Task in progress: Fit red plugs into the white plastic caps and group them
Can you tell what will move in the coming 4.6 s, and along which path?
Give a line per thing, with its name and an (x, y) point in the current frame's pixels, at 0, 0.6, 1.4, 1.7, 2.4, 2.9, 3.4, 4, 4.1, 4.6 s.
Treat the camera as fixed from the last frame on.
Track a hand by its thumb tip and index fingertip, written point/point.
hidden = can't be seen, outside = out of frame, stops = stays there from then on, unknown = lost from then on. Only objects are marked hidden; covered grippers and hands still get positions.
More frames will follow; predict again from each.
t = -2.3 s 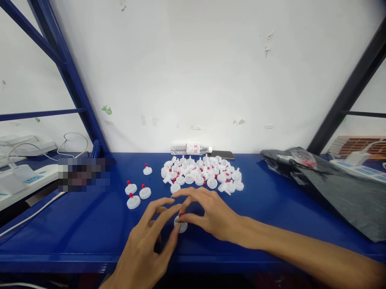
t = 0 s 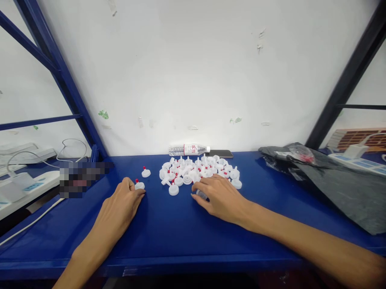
white plastic cap: (202, 193) (202, 195) (202, 196) (201, 192) (176, 213) (169, 210) (175, 216) (177, 218) (178, 220) (175, 216)
small red plug: (137, 188) (132, 184) (139, 188) (132, 189) (127, 190) stops
left hand: (143, 192)/(144, 194) (128, 188)/(133, 188) (138, 189)/(141, 190) (131, 188)/(134, 180) (182, 218)/(182, 208) (174, 214)/(173, 204) (178, 223)/(181, 216) (179, 219)/(178, 207) (175, 215)/(176, 196) (173, 214)/(174, 214)
right hand: (194, 195)/(194, 193) (195, 196)/(194, 194) (195, 196)/(194, 194) (195, 194)/(192, 190) (184, 229)/(173, 211) (205, 184)/(205, 186) (182, 209)/(178, 209) (179, 215)/(175, 214) (178, 216)/(175, 214) (188, 214)/(178, 203)

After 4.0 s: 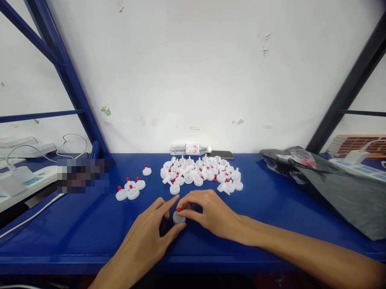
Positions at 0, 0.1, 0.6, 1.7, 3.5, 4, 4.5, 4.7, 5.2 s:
white plastic cap: (179, 217) (180, 218) (177, 215) (142, 188) stops
white plastic cap: (175, 189) (175, 189) (175, 189) (176, 189) (179, 208) (179, 208) (179, 208) (179, 208) (181, 211)
small red plug: (179, 210) (180, 209) (177, 209) (140, 182) stops
small red plug: hidden hidden hidden hidden (191, 184) (192, 183) (193, 183) (190, 188) (180, 203)
left hand: (180, 217)/(179, 206) (177, 213)/(178, 195) (175, 213)/(175, 213) (170, 205)/(174, 184) unknown
right hand: (180, 214)/(177, 213) (179, 214)/(176, 213) (189, 213)/(179, 202) (203, 182)/(195, 178) (195, 190)/(191, 182) (194, 189)/(193, 190) (194, 186)/(190, 186) (191, 191)/(186, 192) (184, 203)/(176, 205)

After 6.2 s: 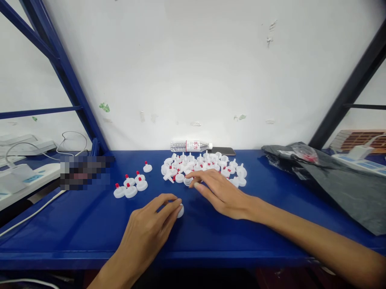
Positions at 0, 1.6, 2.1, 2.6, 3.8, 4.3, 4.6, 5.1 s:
white plastic cap: (180, 210) (143, 199) stops
white plastic cap: (189, 181) (195, 216) (192, 213) (190, 210) (189, 211) (188, 220) (185, 221) (186, 222)
small red plug: hidden hidden hidden hidden (228, 168) (188, 212) stops
left hand: (174, 206)/(181, 201) (184, 236)/(192, 222) (191, 242)/(201, 212) (189, 239)/(196, 209) (190, 239)/(195, 210) (183, 231)/(200, 220) (179, 231)/(196, 227) (178, 255)/(196, 251)

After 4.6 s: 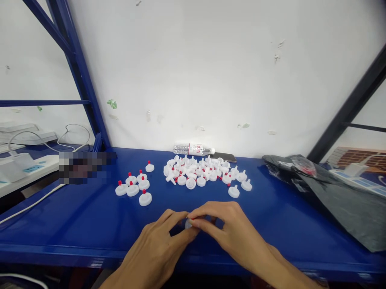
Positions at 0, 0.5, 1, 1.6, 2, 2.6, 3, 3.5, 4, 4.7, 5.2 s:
white plastic cap: (145, 199) (145, 199) (145, 199) (129, 199) stops
white plastic cap: (189, 224) (190, 225) (163, 201) (143, 193) stops
white plastic cap: (234, 192) (234, 192) (234, 192) (216, 198) (204, 208) (195, 221) (196, 225) (194, 222) (164, 200) (155, 199) (155, 199)
white plastic cap: hidden hidden (201, 182) (201, 182) (201, 182) (201, 182) (201, 182) (201, 182) (201, 182) (195, 216) (195, 215)
small red plug: (144, 192) (144, 192) (144, 192) (127, 192) stops
small red plug: (191, 218) (191, 217) (163, 195) (142, 188) stops
small red plug: hidden hidden hidden (229, 185) (229, 184) (224, 187) (194, 216) (196, 214) (165, 193) (155, 191) (155, 191)
left hand: (181, 234)/(199, 231) (181, 258)/(199, 255) (184, 243)/(186, 207) (166, 227)/(167, 201) (200, 240)/(216, 217) (191, 243)/(207, 229) (189, 246)/(210, 231) (195, 263)/(211, 258) (187, 236)/(184, 210) (185, 242)/(202, 222) (187, 243)/(202, 221)
right hand: (191, 222)/(183, 222) (191, 221)/(184, 219) (246, 187)/(240, 183) (226, 204)/(215, 188) (234, 187)/(228, 184) (225, 188)/(217, 183) (195, 218)/(188, 218) (196, 220)/(189, 199) (211, 182)/(206, 175) (200, 185)/(198, 190) (197, 184)/(199, 185)

